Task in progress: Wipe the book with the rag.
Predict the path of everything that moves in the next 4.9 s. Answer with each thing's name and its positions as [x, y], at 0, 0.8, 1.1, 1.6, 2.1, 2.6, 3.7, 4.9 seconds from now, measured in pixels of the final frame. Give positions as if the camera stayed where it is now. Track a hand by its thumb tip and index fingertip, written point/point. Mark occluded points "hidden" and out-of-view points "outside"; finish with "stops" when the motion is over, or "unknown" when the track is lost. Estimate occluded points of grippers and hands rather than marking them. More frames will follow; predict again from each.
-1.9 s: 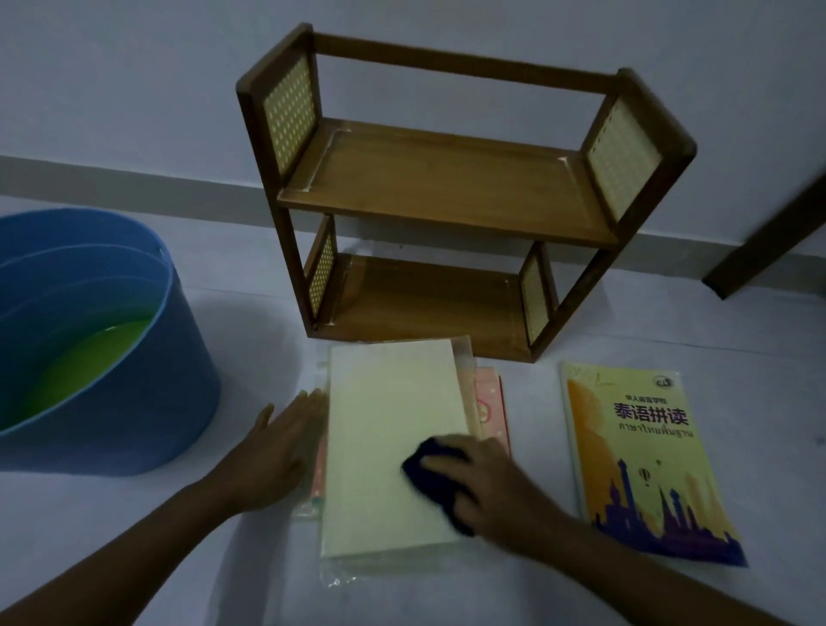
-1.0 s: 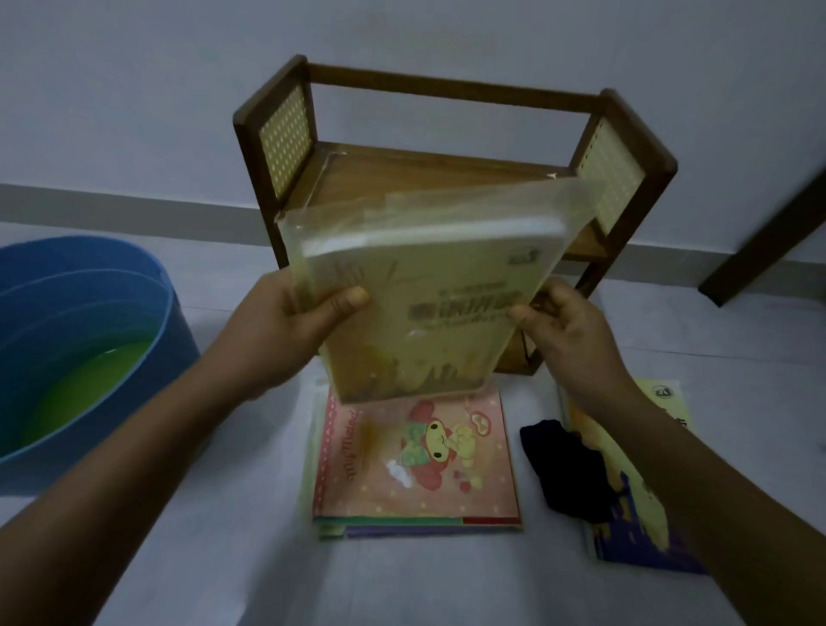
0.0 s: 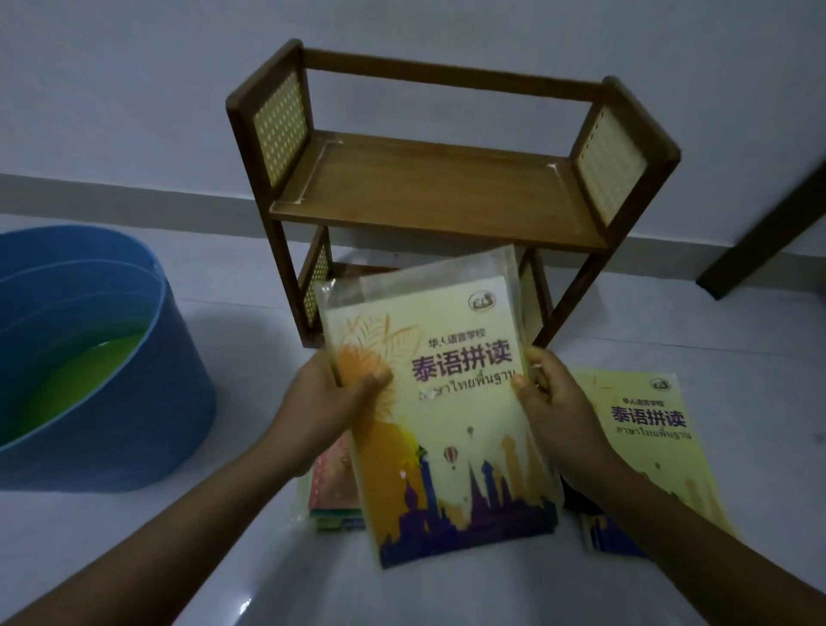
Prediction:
dark blue rag: [577, 498] [549, 444] [554, 389] [450, 369] [446, 369] [533, 405] [567, 425] [567, 425]
yellow book in plastic sleeve: [443, 416] [445, 444] [449, 443] [447, 446] [445, 445] [446, 444] [464, 451] [649, 462]
left hand: [388, 371]/[384, 355] [390, 401]/[372, 353] [386, 409]/[378, 362] [381, 402]/[377, 361] [381, 389]/[369, 349] [388, 401]/[373, 352] [418, 403]/[419, 392] [618, 404]/[613, 386]
right hand: [517, 372]/[509, 346] [546, 478]/[541, 428] [553, 401]/[556, 365] [453, 385]/[436, 348] [447, 387]/[433, 354] [541, 421]/[529, 387] [504, 421]/[506, 402] [708, 439]/[710, 414]

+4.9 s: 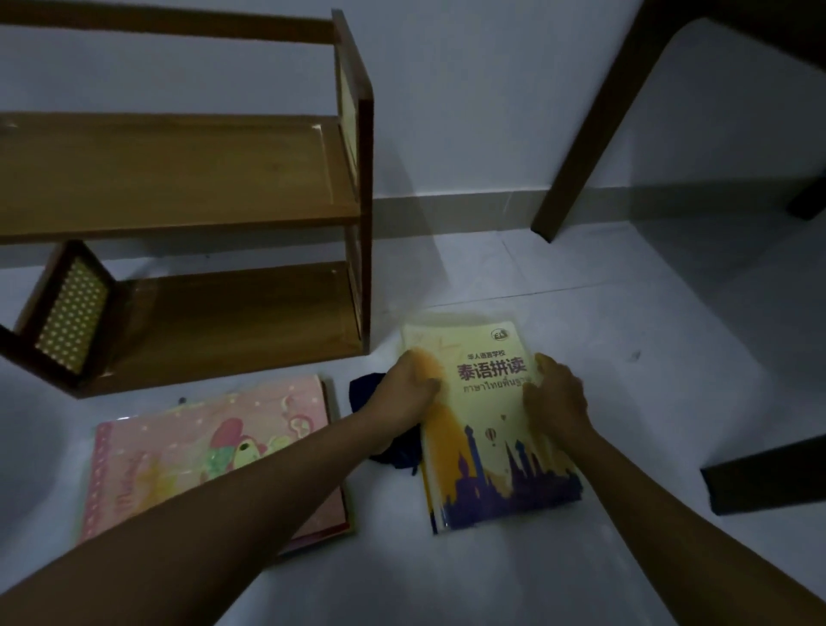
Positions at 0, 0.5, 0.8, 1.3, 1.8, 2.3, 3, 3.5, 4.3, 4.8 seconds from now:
dark blue rag: [385, 423] [368, 413] [247, 437] [215, 420] [147, 412] [135, 498] [321, 455] [356, 479] [343, 472] [236, 504]
pink My Melody notebook: [213, 458] [213, 458] [213, 458] [213, 458] [213, 458] [213, 458] [213, 458] [276, 433] [298, 460] [285, 466]
left hand: [436, 378]/[434, 358] [149, 532]/[133, 424] [122, 574]/[83, 452] [119, 579]/[90, 455] [111, 585]/[65, 447] [123, 585]/[93, 452] [135, 583]/[114, 455] [195, 541]/[206, 491] [161, 529]/[122, 443] [159, 546]/[139, 437]
right hand: [533, 386]/[535, 360] [377, 434]/[370, 403] [271, 453]/[258, 403] [232, 416]/[221, 383] [157, 428]/[135, 394] [167, 530]/[116, 497] [345, 465]/[323, 429] [343, 469]/[357, 420] [328, 447]/[342, 406] [262, 500]/[243, 456]

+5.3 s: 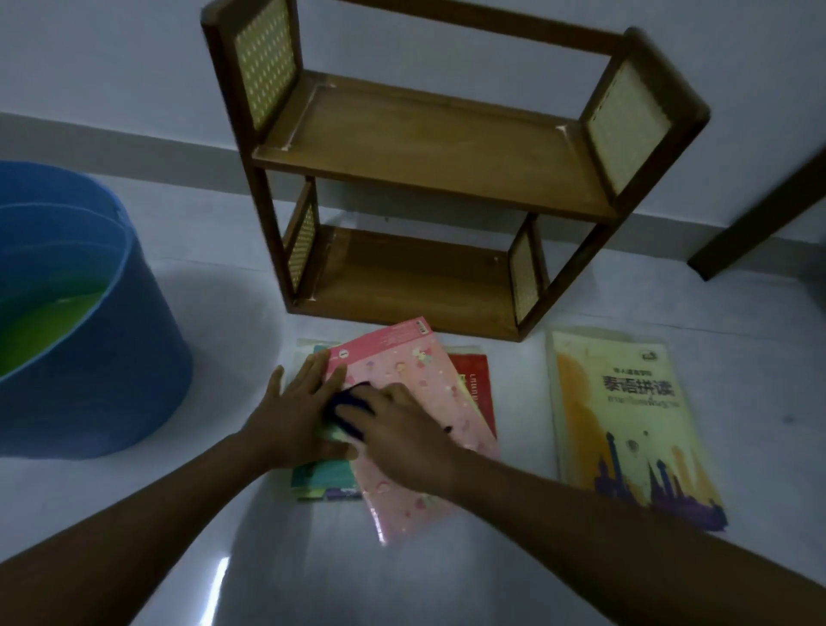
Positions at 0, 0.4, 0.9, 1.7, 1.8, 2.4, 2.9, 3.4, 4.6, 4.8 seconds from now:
dark blue rag: [352, 409] [390, 490] [519, 425] [554, 442] [554, 442] [554, 442] [516, 370] [408, 354] [530, 408] [519, 417]
pink My Melody notebook: [410, 426] [413, 423] [418, 416] [506, 334] [564, 360] [628, 424] stops
teal and red Thailand book: [323, 475] [323, 475] [323, 475] [323, 475] [323, 475] [323, 475] [323, 475] [323, 475] [323, 475] [408, 417]
left hand: [357, 451]/[342, 356] [361, 449]/[340, 354] [382, 494]/[420, 450] [458, 287]/[471, 294] [524, 304]/[514, 294] [546, 371]/[529, 315] [335, 472]/[327, 358] [325, 473]/[325, 361] [426, 499]/[413, 400] [434, 489]/[405, 411]
right hand: [360, 441]/[336, 401] [410, 529]/[377, 489] [512, 414]/[498, 388] [595, 345]/[585, 328] [658, 362]/[650, 343] [665, 426]/[664, 393] [518, 387]/[514, 353] [421, 369]/[409, 327] [539, 438]/[532, 392] [511, 446]/[516, 400]

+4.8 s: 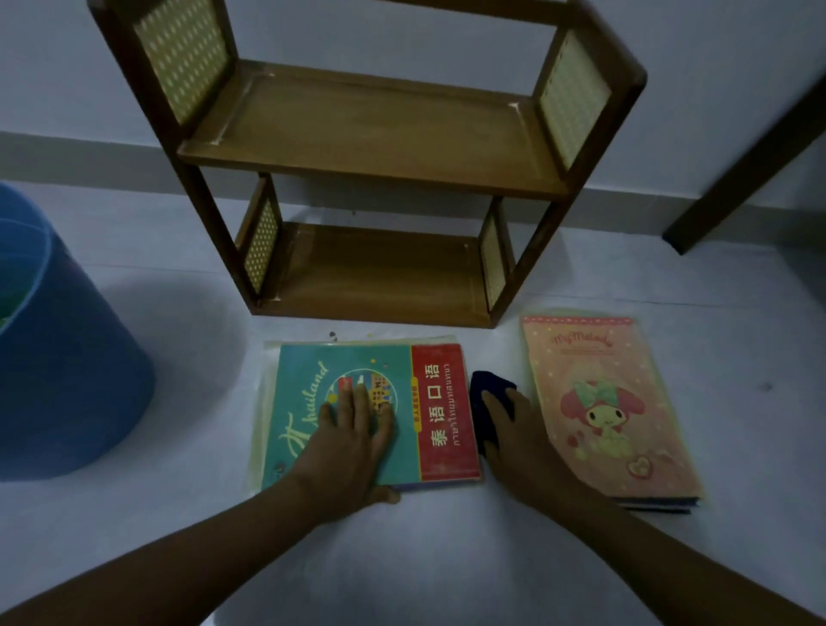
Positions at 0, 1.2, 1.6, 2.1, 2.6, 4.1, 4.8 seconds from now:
dark blue rag: [490, 405] [503, 412] [489, 409] [363, 450] [385, 348] hidden [528, 412]
teal and red Thailand book: [372, 413] [389, 424] [393, 434] [386, 432] [394, 438] [472, 357] [611, 411]
left hand: [404, 484]/[375, 407] [325, 412]/[303, 445] [328, 446]/[305, 356] [328, 449]/[309, 354] [323, 457]/[308, 356] [421, 363]/[417, 344] [537, 384]/[526, 326]
right hand: [484, 435]/[488, 388] [436, 405]/[438, 376] [494, 419]/[489, 382] [390, 465]/[357, 449] [400, 358]/[379, 328] [557, 330]/[552, 294] [602, 389]/[613, 351]

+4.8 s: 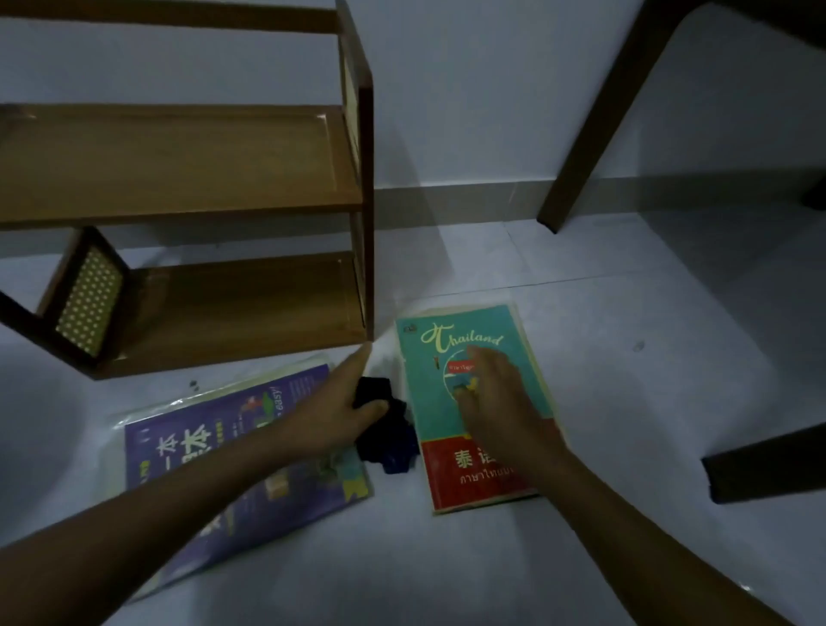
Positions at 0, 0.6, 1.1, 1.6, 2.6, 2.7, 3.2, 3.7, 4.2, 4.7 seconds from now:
dark blue rag: [385, 428] [332, 390] [238, 388] [205, 397] [345, 398] [342, 397] [338, 413] [251, 404] [251, 404] outside
purple Thai textbook: [239, 465] [239, 465] [239, 465] [239, 465] [239, 465] [241, 464] [206, 439] [187, 503] [213, 503] [210, 499]
left hand: [388, 398]/[375, 338] [159, 568]/[139, 441] [135, 572]/[129, 440] [73, 460]/[124, 418] [262, 522]/[241, 460] [266, 530]/[250, 464] [193, 503]/[218, 472] [78, 483]/[110, 481] [132, 521]/[115, 496] [127, 553]/[119, 441]
right hand: [460, 388]/[469, 346] [347, 403]/[347, 357] [265, 402]/[250, 361] [238, 412]/[220, 366] [354, 424]/[365, 374] [354, 422]/[365, 373] [367, 430]/[362, 380] [276, 422]/[269, 375] [321, 402]/[324, 351] outside/[166, 613]

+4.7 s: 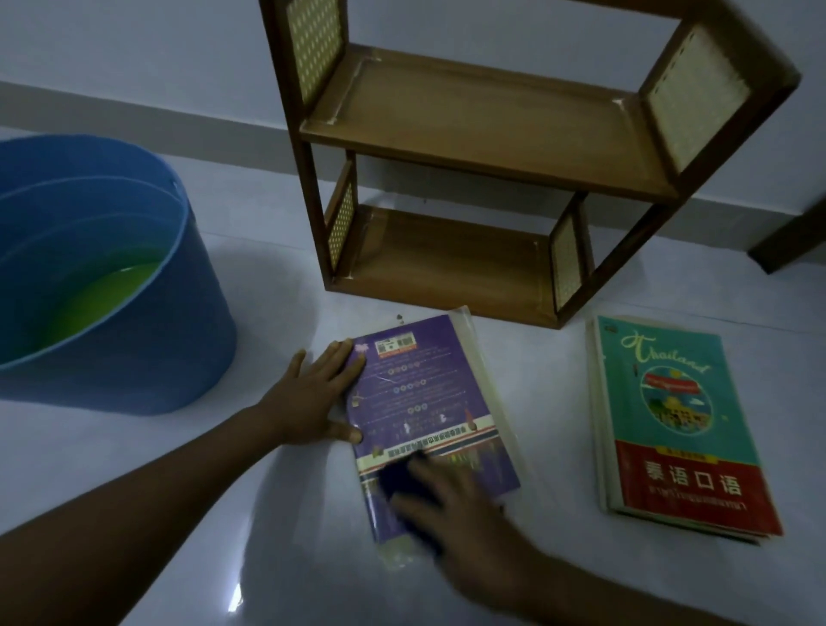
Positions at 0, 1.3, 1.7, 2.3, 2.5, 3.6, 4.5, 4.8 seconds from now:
dark blue rag: [409, 497] [531, 366] [564, 388] stops
teal and red Thailand book: [680, 419] [680, 419] [680, 419] [680, 419] [680, 419] [680, 419] [680, 419] [603, 344]
purple Thai textbook: [426, 419] [422, 425] [426, 424] [436, 411] [458, 325] [536, 357] [713, 437] [703, 435]
left hand: [366, 437]/[361, 347] [359, 469]/[368, 360] [376, 491]/[374, 394] [372, 454]/[395, 402] [369, 348]/[381, 331] [475, 328]/[469, 301] [705, 400]/[660, 372] [660, 398]/[633, 379]
right hand: [423, 532]/[393, 496] [525, 392]/[524, 347] [483, 419]/[497, 414] [492, 385]/[482, 381] [547, 330]/[524, 321] [613, 368]/[620, 348] [763, 427]/[757, 415] [731, 418]/[746, 414]

